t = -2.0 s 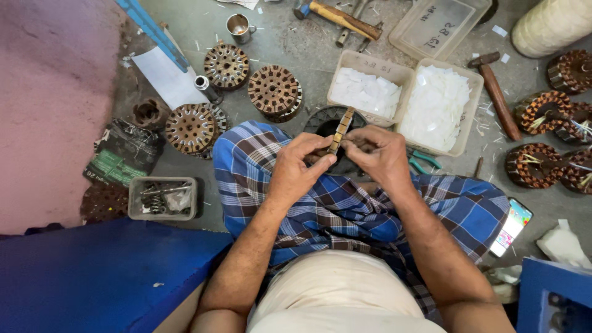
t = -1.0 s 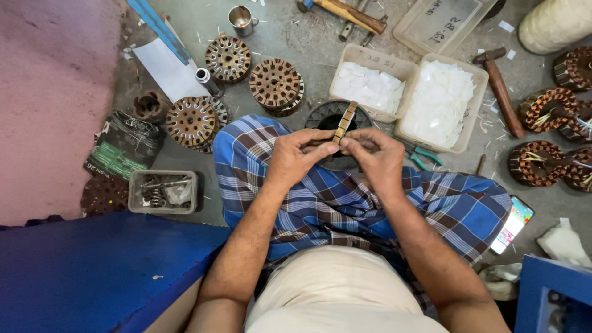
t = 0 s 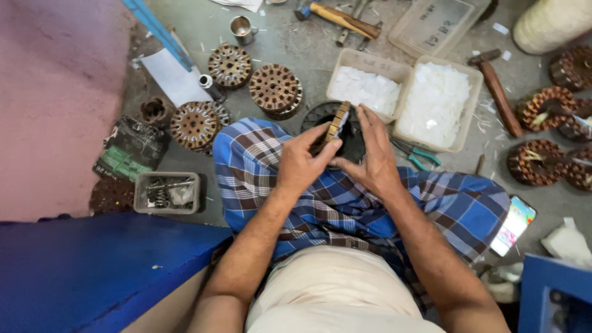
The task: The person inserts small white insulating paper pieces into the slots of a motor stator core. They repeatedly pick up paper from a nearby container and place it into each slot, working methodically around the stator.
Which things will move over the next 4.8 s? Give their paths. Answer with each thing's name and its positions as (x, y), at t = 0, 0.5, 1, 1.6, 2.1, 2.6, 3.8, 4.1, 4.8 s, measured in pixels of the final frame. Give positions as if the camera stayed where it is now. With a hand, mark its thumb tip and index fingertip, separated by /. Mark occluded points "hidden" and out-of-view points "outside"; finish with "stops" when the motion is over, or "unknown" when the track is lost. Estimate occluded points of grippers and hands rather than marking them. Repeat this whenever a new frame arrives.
stator core lined with white paper: (336, 126) (325, 120) (233, 62) (200, 121) stops
brown slotted stator core: (273, 88) (273, 88) (273, 88) (273, 88) (273, 88) (273, 88) (273, 88) (290, 89) (345, 113)
left hand: (337, 142)/(330, 124) (295, 120)/(299, 112) (276, 112)/(270, 94) (297, 119)/(286, 104) (298, 122)/(291, 112) (299, 126)/(287, 102) (323, 94)/(312, 72) (315, 111)/(298, 60) (362, 141)/(351, 72)
right hand: (334, 163)/(361, 112) (307, 154)/(311, 83) (227, 92)/(190, 25) (205, 133)/(144, 94) (203, 136)/(149, 88) (209, 112)/(178, 73) (442, 115)/(446, 106) (448, 109)/(452, 104) (440, 115)/(443, 106)

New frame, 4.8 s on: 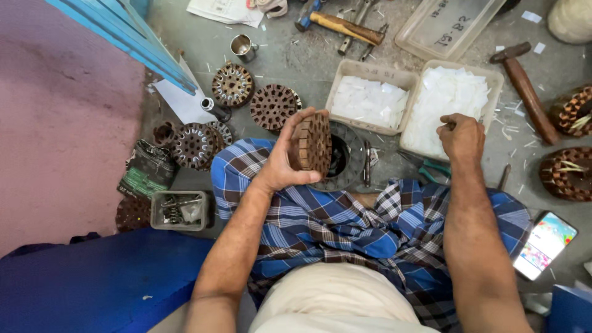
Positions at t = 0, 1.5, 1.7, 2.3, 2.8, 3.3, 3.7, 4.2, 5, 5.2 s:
brown slotted stator core: (313, 146) (331, 156) (331, 156) (331, 156) (329, 153) (328, 154) (331, 157) (333, 158) (327, 157) (325, 161)
small white paper piece: hidden (355, 195) (351, 205) (346, 212) (337, 166) (334, 161) (338, 161) (333, 161) (323, 161) (323, 156)
left hand: (320, 179)/(313, 107) (353, 204)/(351, 196) (346, 210)/(346, 204) (340, 209)/(338, 209) (326, 185)/(317, 166) (327, 184)/(322, 162) (319, 170)/(321, 158) (320, 168)/(322, 161) (328, 185)/(317, 167) (317, 174)/(313, 163)
right hand: (441, 130)/(444, 119) (362, 200)/(363, 190) (358, 210)/(359, 202) (352, 218)/(349, 205) (346, 173)/(346, 163) (338, 165)/(340, 156) (348, 165)/(346, 158) (341, 166)/(341, 159) (406, 142)/(410, 138) (432, 140)/(446, 124)

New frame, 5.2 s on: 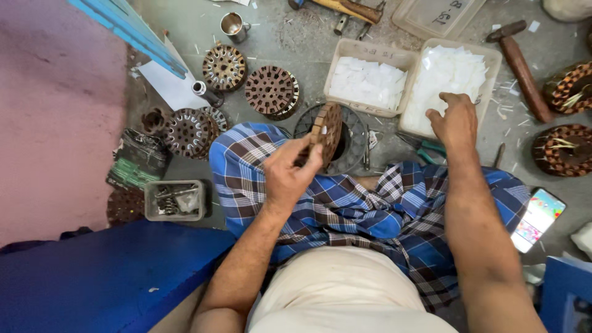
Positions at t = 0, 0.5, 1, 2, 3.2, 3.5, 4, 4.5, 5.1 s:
small white paper piece: hidden hidden hidden (365, 130) (346, 143) (346, 144) (347, 146) (347, 147) (350, 171)
left hand: (319, 149)/(313, 137) (312, 145)/(305, 131) (320, 147)/(310, 127) (326, 154)/(316, 142) (329, 151)/(320, 141) (332, 151)/(319, 135) (330, 151)/(322, 136) (340, 157)/(320, 134) (345, 174)/(346, 168)
right hand: (427, 112)/(440, 95) (423, 97)/(432, 86) (366, 95)/(365, 89) (372, 129)/(375, 102) (353, 143)/(352, 111) (348, 142)/(342, 112) (355, 146)/(357, 118) (354, 148)/(357, 121) (358, 174)/(364, 148)

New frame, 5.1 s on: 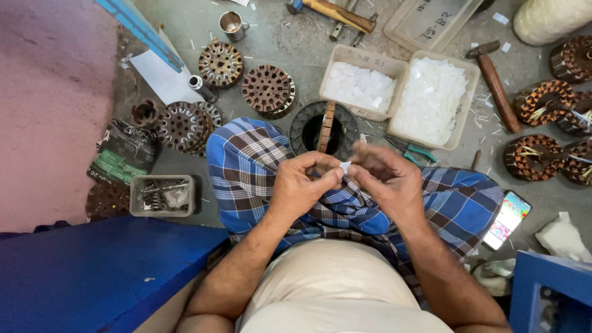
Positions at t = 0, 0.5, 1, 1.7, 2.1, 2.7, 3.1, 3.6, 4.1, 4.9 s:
small white paper piece: (345, 167) (342, 179) (331, 134) hidden hidden hidden hidden hidden hidden hidden
left hand: (340, 170)/(341, 165) (338, 176)/(334, 173) (318, 145)/(316, 133) (320, 146)/(319, 132) (324, 144)/(324, 132) (325, 147)/(323, 132) (330, 153)/(324, 133) (327, 152)/(320, 130) (328, 150)/(318, 146) (317, 144)/(314, 137)
right hand: (353, 171)/(358, 145) (347, 186)/(346, 174) (339, 136)/(338, 128) (332, 133)/(331, 127) (339, 136)/(338, 127) (337, 138)/(339, 133) (338, 144)/(340, 135) (355, 147)/(353, 132) (422, 126)/(428, 122) (438, 117)/(444, 110)

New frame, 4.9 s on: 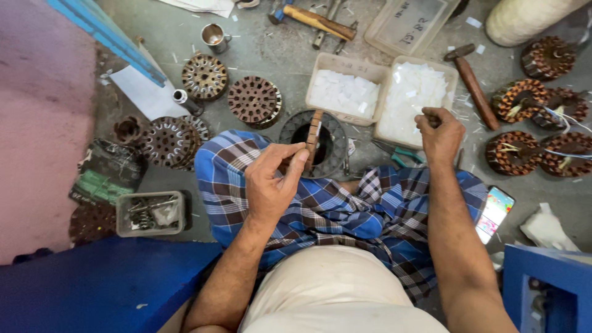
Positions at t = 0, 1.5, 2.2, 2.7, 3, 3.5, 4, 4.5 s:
smaller plastic tub of paper pieces: (347, 90) (347, 90) (347, 90) (347, 90) (347, 90) (347, 90) (347, 83) (433, 102)
left hand: (304, 152)/(301, 145) (307, 158)/(303, 151) (307, 158)/(307, 142) (309, 160)/(308, 144) (314, 163)/(310, 144) stops
right hand: (419, 118)/(425, 111) (328, 156)/(327, 146) (325, 149)/(325, 138) (327, 148)/(325, 140) (323, 153)/(325, 145) (378, 131)/(384, 128) (355, 117)/(361, 115) (403, 130)/(416, 129)

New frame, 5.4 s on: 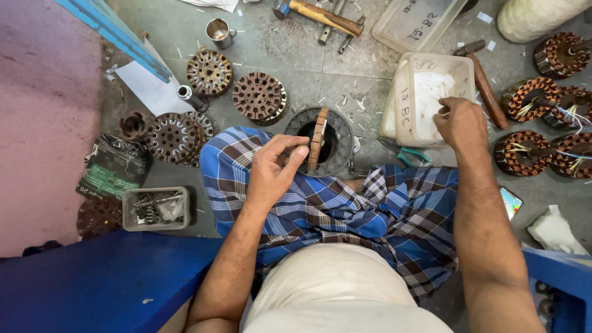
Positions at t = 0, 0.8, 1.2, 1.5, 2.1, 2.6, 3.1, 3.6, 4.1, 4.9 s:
small white paper piece: hidden (341, 173) (341, 180) (331, 179) hidden hidden hidden hidden hidden hidden
left hand: (305, 149)/(306, 141) (335, 178)/(337, 172) (336, 182)/(337, 177) (326, 175)/(323, 172) (313, 157)/(312, 138) (314, 158)/(313, 139) (316, 161)/(315, 141) (316, 162)/(313, 142) (318, 159)/(308, 137) (315, 159)/(307, 140)
right hand: (435, 116)/(440, 101) (349, 179)/(347, 169) (346, 178)/(347, 175) (338, 190)/(335, 174) (330, 146)/(328, 137) (327, 142)/(328, 137) (331, 145)/(329, 140) (328, 152)/(329, 143) (394, 115)/(395, 109) (424, 119)/(427, 110)

